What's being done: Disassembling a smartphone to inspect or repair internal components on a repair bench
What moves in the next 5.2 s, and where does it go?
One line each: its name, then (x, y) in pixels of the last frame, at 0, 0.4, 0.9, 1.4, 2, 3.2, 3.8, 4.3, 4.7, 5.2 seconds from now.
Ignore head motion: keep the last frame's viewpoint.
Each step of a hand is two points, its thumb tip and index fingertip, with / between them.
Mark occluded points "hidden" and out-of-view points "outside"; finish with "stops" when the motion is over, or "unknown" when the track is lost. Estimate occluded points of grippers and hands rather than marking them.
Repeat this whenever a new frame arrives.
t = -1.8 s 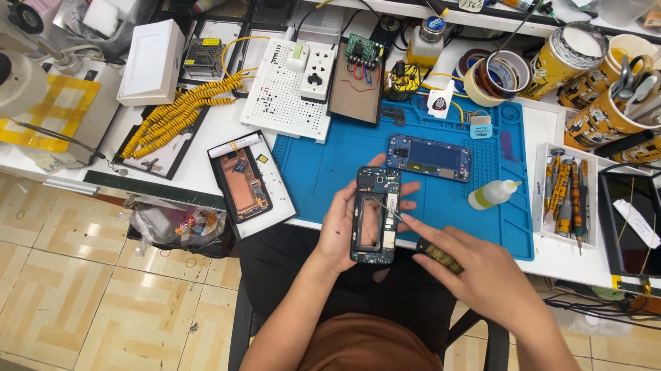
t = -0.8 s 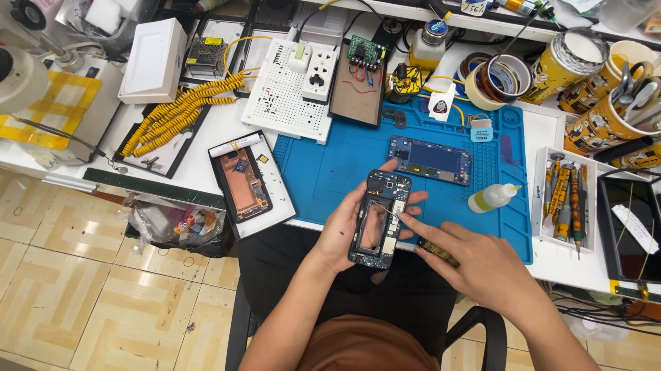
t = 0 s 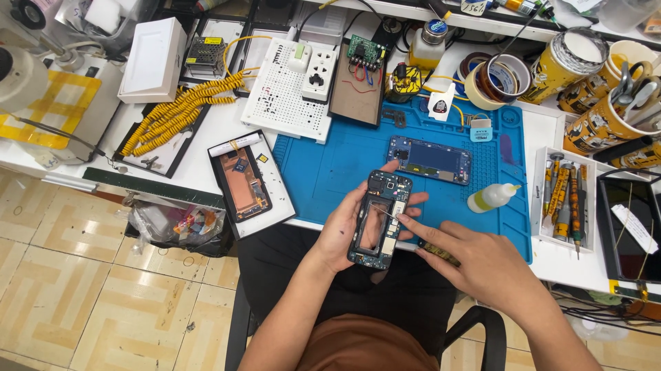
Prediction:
black and gold rotary tool with thin metal rod: (438, 253) (439, 251) (437, 256) (439, 261) (439, 260) (438, 267) (437, 276) (435, 281) stops
right hand: (424, 257)/(402, 216) (423, 255)/(403, 213) (423, 261)/(400, 224) (424, 265)/(400, 226) (425, 264)/(403, 226) (424, 273)/(399, 235) (423, 279)/(397, 244) (422, 284)/(394, 250) (423, 288)/(394, 253) (425, 290)/(396, 256)

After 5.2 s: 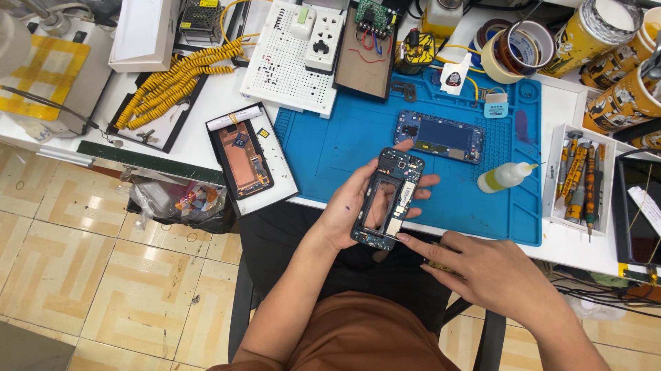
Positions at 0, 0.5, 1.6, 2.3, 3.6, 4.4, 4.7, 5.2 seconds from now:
dark phone midframe with circuit board: (387, 200) (388, 200) (388, 200) (388, 195) (387, 196) (385, 195) (387, 180) (395, 192)
black and gold rotary tool with thin metal rod: (444, 267) (446, 267) (446, 269) (390, 240) (411, 228) (448, 231) (486, 253) (512, 273)
left hand: (380, 159)/(413, 143) (381, 158)/(414, 142) (382, 159)/(415, 144) (375, 158)/(407, 140) (375, 160)/(407, 142) (367, 156)/(398, 139) (365, 166)/(359, 137) (405, 216)/(380, 168)
right hand: (431, 271)/(403, 237) (433, 273)/(405, 237) (433, 273)/(407, 236) (384, 245)/(373, 221) (384, 228)/(396, 211) (421, 217)/(445, 199) (462, 230)/(490, 217) (491, 246)/(519, 236)

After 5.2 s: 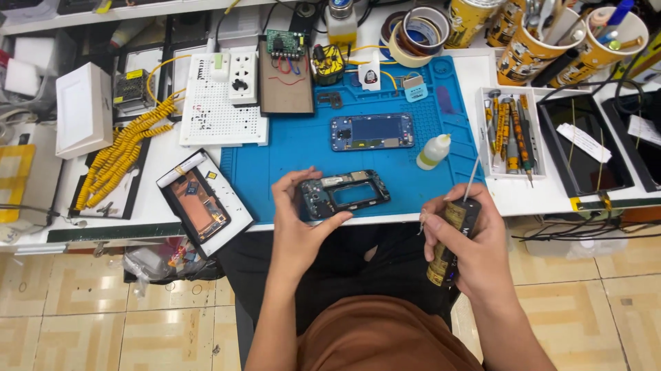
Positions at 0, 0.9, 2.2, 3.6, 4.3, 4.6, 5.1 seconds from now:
black and gold rotary tool with thin metal rod: (452, 238) (413, 272) (396, 261) (440, 314) (427, 352) (423, 356) (419, 238)
left hand: (347, 214)/(312, 177) (365, 248)/(364, 245) (331, 209)/(319, 209) (370, 297)/(356, 287) (365, 347)/(371, 332) (335, 347)/(336, 342) (341, 258)/(339, 245)
right hand: (428, 219)/(449, 202) (389, 254)/(399, 243) (375, 223)/(369, 191) (427, 318)/(387, 293) (425, 349)/(385, 332) (441, 369)/(418, 347) (393, 232)/(379, 193)

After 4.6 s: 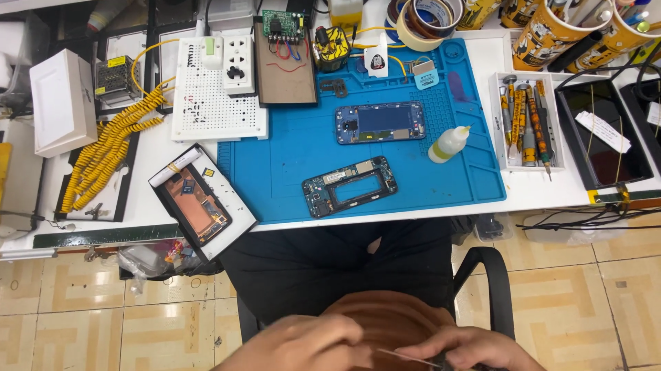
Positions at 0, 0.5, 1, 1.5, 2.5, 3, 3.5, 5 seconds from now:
black and gold rotary tool with thin metal rod: (446, 365) (436, 238) (425, 230) stops
left hand: (354, 360)/(354, 353) (353, 261)/(352, 248) (317, 224)/(310, 217) (315, 222)/(308, 217) (316, 217)/(310, 217) stops
right hand: outside/(441, 356) (408, 232)/(391, 190) (399, 224)/(386, 186) (395, 223)/(385, 182) (397, 224)/(385, 186) (398, 225)/(385, 184) (397, 225)/(385, 182) (392, 228)/(380, 184)

